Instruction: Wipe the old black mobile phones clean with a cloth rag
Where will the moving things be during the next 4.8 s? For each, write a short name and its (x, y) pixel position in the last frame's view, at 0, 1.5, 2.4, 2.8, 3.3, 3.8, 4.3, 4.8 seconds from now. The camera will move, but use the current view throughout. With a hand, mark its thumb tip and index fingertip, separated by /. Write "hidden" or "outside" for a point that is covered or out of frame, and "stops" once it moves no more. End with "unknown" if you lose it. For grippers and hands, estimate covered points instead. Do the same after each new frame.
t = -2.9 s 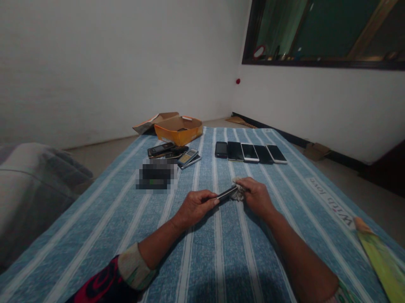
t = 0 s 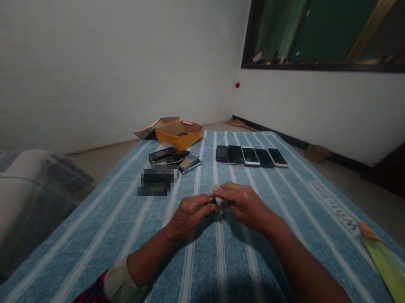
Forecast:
light gray cloth rag: (219, 199) (221, 202) (226, 200) (224, 201) (224, 203) (219, 199) (225, 205) (222, 203)
left hand: (215, 206)/(217, 209) (215, 207)/(217, 209) (215, 207)/(219, 206) (215, 207)/(220, 203) (216, 201)/(220, 201) (215, 201)/(217, 202) (214, 199)/(216, 198) (214, 200)/(217, 199)
right hand: (223, 201)/(211, 204) (225, 202)/(211, 200) (229, 197)/(217, 191) (228, 198)/(214, 194) (225, 198)/(216, 192) (223, 201)/(208, 196) (223, 197)/(218, 186) (223, 197)/(216, 189)

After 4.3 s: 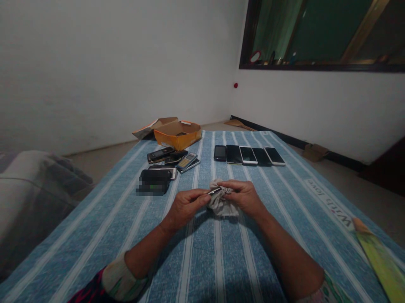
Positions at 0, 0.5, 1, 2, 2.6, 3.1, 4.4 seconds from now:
right hand: (220, 195)/(215, 185) (220, 195)/(213, 187) (219, 196)/(213, 185) (219, 199)/(215, 181) (222, 204)/(213, 196) (223, 204)/(213, 199) (220, 207)/(216, 203)

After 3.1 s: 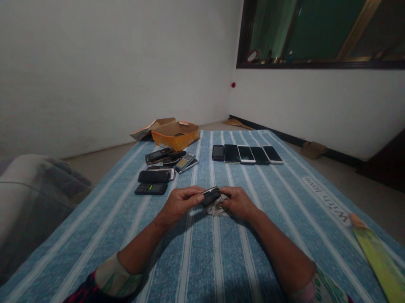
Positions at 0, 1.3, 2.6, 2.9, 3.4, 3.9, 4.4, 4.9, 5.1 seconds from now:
light gray cloth rag: (218, 206) (218, 209) (222, 202) (221, 201) (226, 200) (226, 201) (221, 201) (227, 199) (226, 198)
right hand: (221, 203)/(211, 198) (219, 206)/(214, 202) (225, 198)/(221, 201) (225, 199)/(216, 198) (230, 199)/(219, 193) (230, 199)/(218, 193) (225, 200)/(214, 198) (230, 198)/(221, 194) (230, 196)/(222, 191)

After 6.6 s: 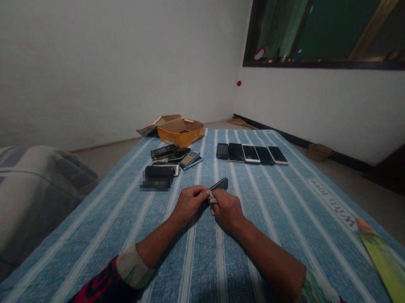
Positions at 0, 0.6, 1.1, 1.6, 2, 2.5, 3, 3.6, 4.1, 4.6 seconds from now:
black mobile phone: (217, 187) (217, 186) (216, 188) (216, 189) (216, 188) (212, 187) (206, 193) stops
light gray cloth rag: (212, 200) (211, 201) (223, 195) (220, 197) (223, 197) (214, 187) (213, 181) (210, 183) (211, 182) (205, 185)
left hand: (211, 192)/(212, 196) (211, 192)/(212, 195) (213, 194)/(213, 195) (213, 194)/(214, 196) (213, 194)/(214, 196) (208, 190)/(209, 196) (203, 187)/(202, 196) (198, 189)/(200, 196) (204, 196)/(201, 198) (209, 201)/(204, 184)
right hand: (216, 199)/(211, 197) (215, 200)/(209, 198) (228, 189)/(225, 189) (225, 194)/(222, 194) (229, 190)/(222, 187) (216, 199)/(209, 184) (210, 193)/(206, 181) (207, 199)/(207, 185) (213, 192)/(207, 183) (208, 195)/(200, 188)

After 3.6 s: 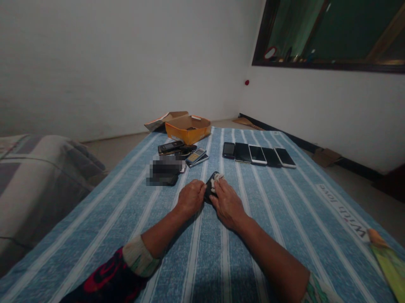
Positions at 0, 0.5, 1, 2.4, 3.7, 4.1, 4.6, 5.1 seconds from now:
black mobile phone: (211, 188) (211, 189) (210, 190) (216, 191) (214, 193) (216, 191) (216, 190) (219, 188)
left hand: (204, 186)/(205, 194) (209, 194)/(206, 196) (214, 199)/(210, 182) (215, 205)/(218, 185) (214, 205)/(218, 195) (213, 205)/(220, 194) (212, 205)/(220, 195) (212, 204)/(213, 181)
right hand: (212, 197)/(212, 183) (219, 191)/(213, 181) (214, 193)/(206, 186) (218, 197)/(206, 191) (221, 197)/(215, 190) (221, 195)/(214, 192) (221, 197)/(213, 195) (217, 202)/(204, 194)

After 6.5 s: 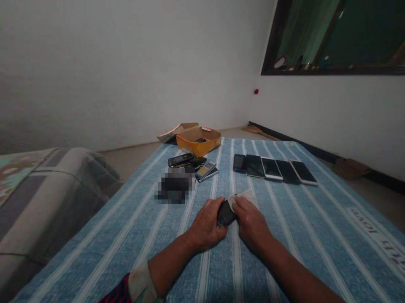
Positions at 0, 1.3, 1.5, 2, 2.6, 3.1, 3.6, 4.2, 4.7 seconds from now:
black mobile phone: (228, 211) (225, 211) (236, 206) (223, 212) (225, 211) (230, 208) (226, 211) stops
light gray cloth rag: (243, 199) (237, 202) (231, 202) (233, 201) (233, 203) (231, 207) (242, 199) (233, 204) (240, 201)
right hand: (240, 215)/(227, 206) (234, 221)/(223, 211) (222, 225)/(211, 220) (230, 219)/(220, 209) (231, 221)/(221, 210) (226, 228)/(217, 221) (236, 212)/(227, 205) (228, 223)/(219, 215) (233, 217)/(224, 209)

